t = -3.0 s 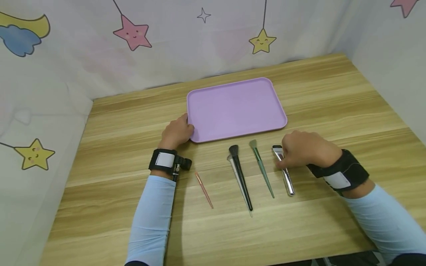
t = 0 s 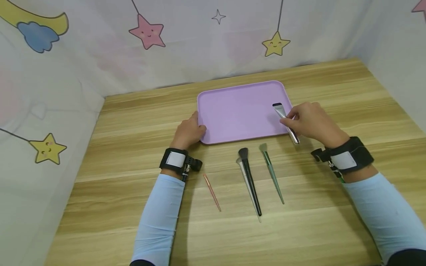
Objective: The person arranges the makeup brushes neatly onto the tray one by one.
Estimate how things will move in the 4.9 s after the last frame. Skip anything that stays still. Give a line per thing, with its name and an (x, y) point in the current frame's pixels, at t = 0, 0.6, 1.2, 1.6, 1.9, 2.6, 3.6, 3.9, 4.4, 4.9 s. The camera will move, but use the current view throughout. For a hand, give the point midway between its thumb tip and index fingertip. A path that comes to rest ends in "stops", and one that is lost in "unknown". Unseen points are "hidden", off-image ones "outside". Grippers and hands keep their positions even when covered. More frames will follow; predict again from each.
wide flat silver makeup brush: (286, 123) (285, 121) (283, 118) (281, 116) (283, 112) (284, 109) (288, 108) stops
right hand: (279, 124) (278, 121) (277, 118) (276, 116) (277, 114) (281, 116) (262, 127) (264, 132) (267, 143) (270, 151)

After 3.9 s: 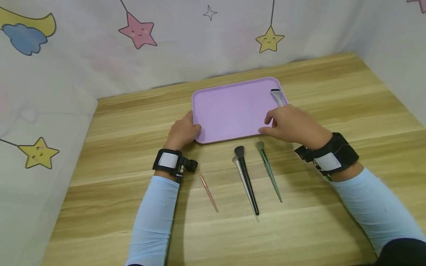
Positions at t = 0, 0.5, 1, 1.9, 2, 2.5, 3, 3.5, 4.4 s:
green makeup brush: (269, 170) (269, 170) (269, 170) (270, 171) (270, 171) (270, 167) (268, 158) (264, 148) (262, 134)
right hand: (259, 130) (262, 141) (266, 149) (266, 164) (266, 164) (268, 163) (265, 158) (259, 147) (255, 131)

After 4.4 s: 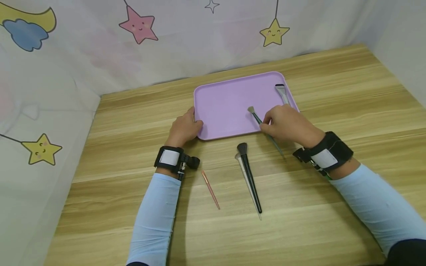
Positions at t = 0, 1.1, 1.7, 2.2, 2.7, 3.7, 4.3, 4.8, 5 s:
green makeup brush: (266, 131) (268, 122) (269, 119) (267, 115) (267, 112) (263, 109) (261, 106) stops
right hand: (258, 128) (262, 118) (263, 116) (262, 113) (262, 110) (260, 113) (267, 121) (262, 118) (258, 117)

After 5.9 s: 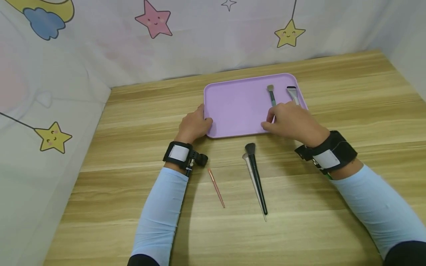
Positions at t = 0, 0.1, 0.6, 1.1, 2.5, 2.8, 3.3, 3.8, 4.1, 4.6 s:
right hand: (262, 126) (261, 127) (259, 131) (259, 136) (256, 146) (256, 148) (256, 151) (256, 155) (257, 157) (257, 160)

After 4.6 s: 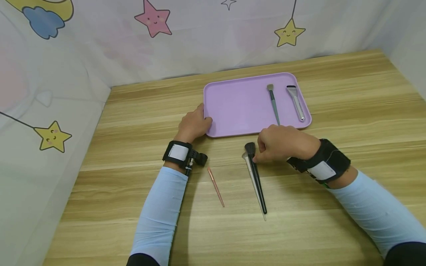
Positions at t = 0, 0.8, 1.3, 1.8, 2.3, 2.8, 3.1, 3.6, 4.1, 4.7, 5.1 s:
black makeup brush: (256, 178) (256, 178) (257, 178) (261, 171) (263, 166) (258, 155) (255, 150) (253, 146) (252, 142) (251, 140) (251, 138)
right hand: (256, 159) (256, 164) (256, 169) (259, 165) (259, 164) (254, 156) (252, 152) (250, 146) (248, 142) (246, 141) (246, 139)

